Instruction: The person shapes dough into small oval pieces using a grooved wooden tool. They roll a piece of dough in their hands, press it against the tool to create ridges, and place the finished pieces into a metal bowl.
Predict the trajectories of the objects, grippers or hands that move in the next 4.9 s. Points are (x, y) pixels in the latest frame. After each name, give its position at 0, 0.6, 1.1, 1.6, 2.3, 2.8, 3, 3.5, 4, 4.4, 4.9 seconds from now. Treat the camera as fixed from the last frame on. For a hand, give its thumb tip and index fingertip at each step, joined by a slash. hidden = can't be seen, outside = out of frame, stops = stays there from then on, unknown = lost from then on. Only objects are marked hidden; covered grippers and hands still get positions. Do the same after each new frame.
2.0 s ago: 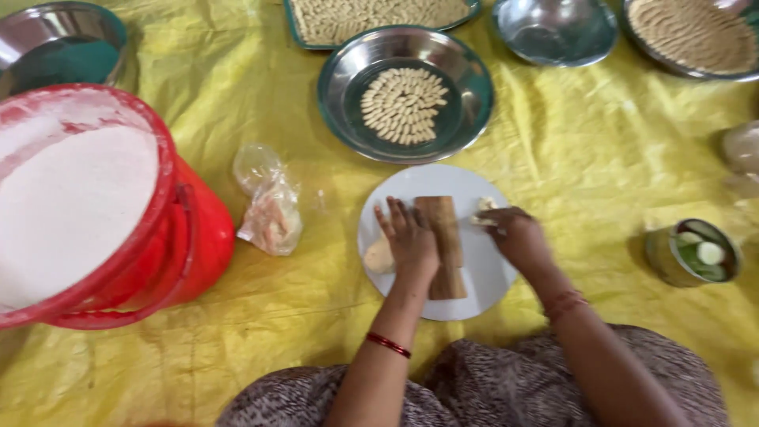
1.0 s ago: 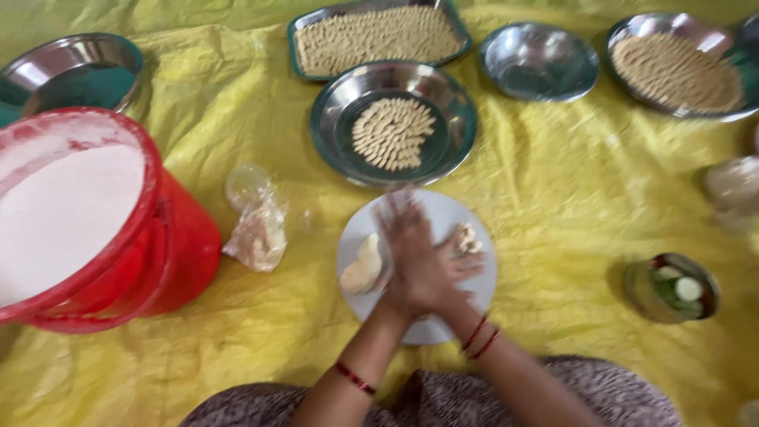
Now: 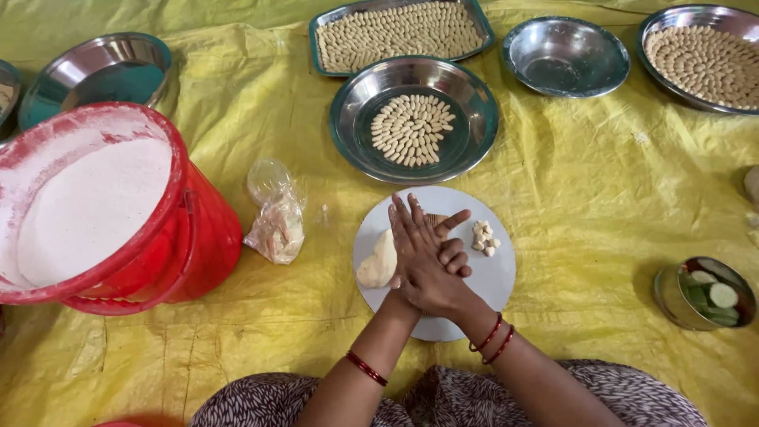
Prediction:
small dough piece: hidden (406, 256) (428, 223) (428, 228) (428, 234) (430, 223) (431, 201) (435, 148) stops
left hand: (407, 212)/(461, 213) (367, 209)/(423, 198) (400, 199)/(406, 193) (432, 285)/(413, 229) (427, 273)/(409, 223) (419, 268)/(408, 219) (421, 274)/(408, 222) stops
right hand: (401, 280)/(388, 227) (414, 245)/(410, 227) (430, 227)/(431, 220) (431, 245)/(432, 237) (424, 230)/(433, 209) (429, 232)/(433, 220) (432, 208)/(433, 201) (433, 149)/(436, 145) (440, 154)/(441, 146) (444, 147)/(441, 144) (441, 152)/(441, 145)

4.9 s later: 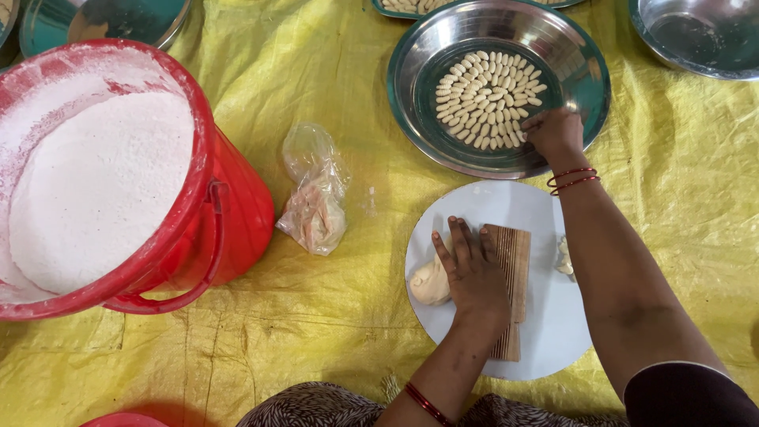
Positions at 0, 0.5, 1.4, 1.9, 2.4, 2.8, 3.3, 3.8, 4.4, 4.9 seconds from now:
small dough piece: hidden hidden hidden hidden hidden hidden (518, 300) (503, 283) (506, 257) (508, 240)
left hand: (490, 296)/(479, 227) (488, 297)/(480, 227) (477, 212)/(520, 197) (508, 246)/(561, 221) (498, 246)/(534, 217) (505, 246)/(566, 232) (498, 224)/(546, 231) (431, 211)/(481, 187) (486, 287)/(488, 252) (489, 277)/(483, 232)
right hand: (521, 135)/(523, 126) (571, 155)/(577, 155) (530, 290)/(528, 274) (528, 297)/(554, 209) (490, 352)/(526, 251) (484, 362)/(492, 258) (549, 321)/(511, 236) (505, 284)/(509, 264) (506, 270)/(504, 259) (507, 234)/(517, 214)

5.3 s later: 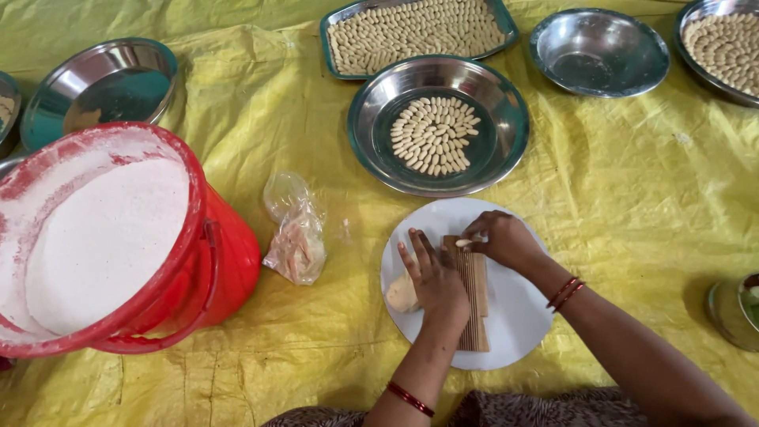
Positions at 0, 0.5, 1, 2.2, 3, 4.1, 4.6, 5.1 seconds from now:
small dough piece: (464, 242) (474, 147) (468, 151) hidden hidden hidden hidden hidden
small dough piece: hidden hidden hidden (531, 260) hidden hidden (468, 291) (474, 259)
left hand: (455, 283)/(440, 244) (456, 291)/(439, 244) (457, 290)/(440, 244) (474, 277)/(457, 247) (444, 237)/(471, 212) (442, 233)/(512, 244) (432, 225)/(496, 215) (415, 217)/(445, 200)
right hand: (465, 247)/(467, 234) (472, 147)/(476, 142) (466, 147)/(470, 141) (517, 269)/(534, 257) (445, 307)/(440, 242) (446, 337)/(433, 252) (489, 262)/(467, 229) (474, 265)/(475, 250)

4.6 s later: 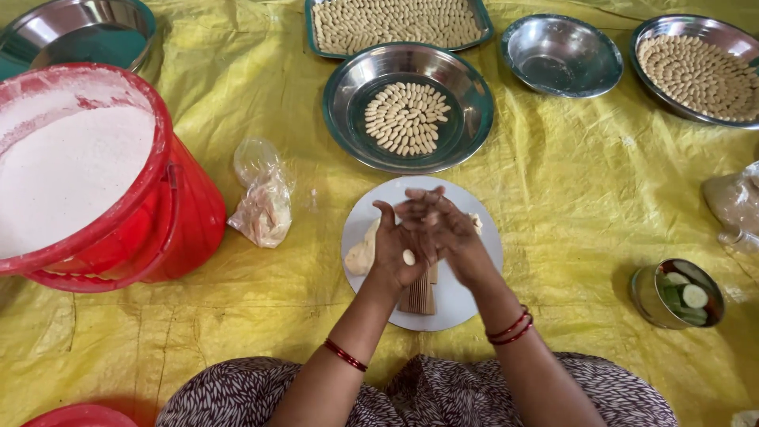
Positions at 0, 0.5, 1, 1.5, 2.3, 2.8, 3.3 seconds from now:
small dough piece: (408, 256) (416, 227) (419, 232) (422, 237) (432, 181) (436, 141) (436, 137)
left hand: (380, 193)/(438, 187) (363, 183)/(397, 173) (415, 277)/(406, 216) (414, 249)/(408, 216) (408, 252)/(402, 217) (412, 260)/(406, 220) (415, 267)/(406, 219)
right hand: (423, 224)/(407, 194) (415, 233)/(418, 219) (421, 243)/(422, 234) (425, 242)/(429, 221) (429, 189)/(434, 180) (431, 140)/(433, 131) (432, 136)/(432, 131)

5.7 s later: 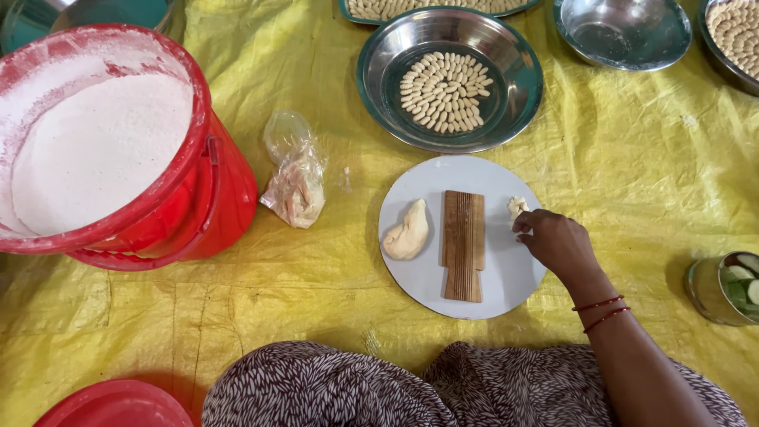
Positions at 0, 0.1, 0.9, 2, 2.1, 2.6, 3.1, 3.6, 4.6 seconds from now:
small dough piece: hidden hidden hidden hidden hidden hidden (453, 229) (458, 218) (466, 201)
left hand: outside outside/(471, 398) (463, 186)/(501, 172) (531, 237)/(494, 178) (532, 239)/(513, 187) (442, 185)/(488, 208) (406, 167)/(467, 155) (459, 242)/(455, 183) (456, 253)/(443, 191)
right hand: (520, 236)/(517, 230) (519, 236)/(518, 223) (445, 232)/(445, 166) (457, 245)/(468, 167) (442, 254)/(449, 181) (440, 261)/(443, 187) (462, 238)/(462, 213) (467, 222)/(472, 213) (464, 190)/(478, 184)

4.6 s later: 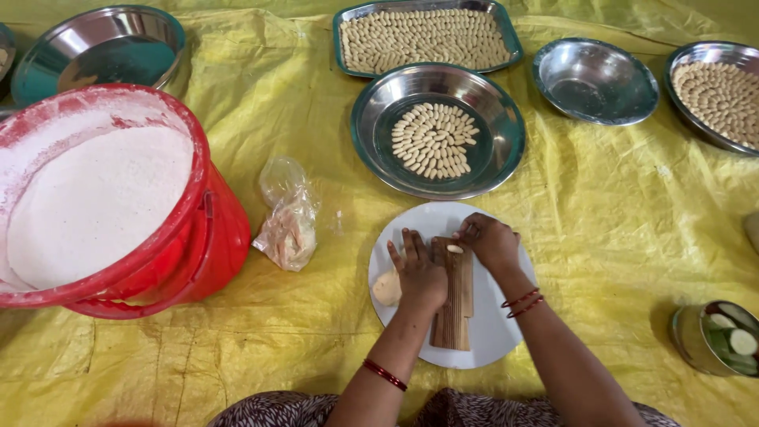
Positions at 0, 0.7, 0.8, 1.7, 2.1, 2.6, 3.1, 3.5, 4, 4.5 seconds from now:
small dough piece: (454, 249) (475, 147) (474, 144) (466, 166) hidden hidden hidden hidden hidden hidden
small dough piece: hidden hidden hidden hidden hidden (507, 261) (504, 252) (485, 257) (426, 242) hidden
left hand: (445, 301)/(432, 239) (437, 280)/(430, 238) (439, 280)/(430, 237) (439, 277)/(432, 235) (446, 273)/(434, 236) (472, 264)/(460, 244) (470, 252)/(471, 242) (472, 262)/(475, 257) (420, 232)/(422, 213) (460, 245)/(490, 226)
right hand: (453, 238)/(465, 233) (470, 146)/(475, 142) (474, 140)/(475, 138) (481, 137)/(480, 131) (512, 266)/(511, 252) (501, 264)/(517, 257) (508, 260)/(503, 254) (498, 258)/(493, 253) (509, 256)/(505, 250) (439, 288)/(437, 230)

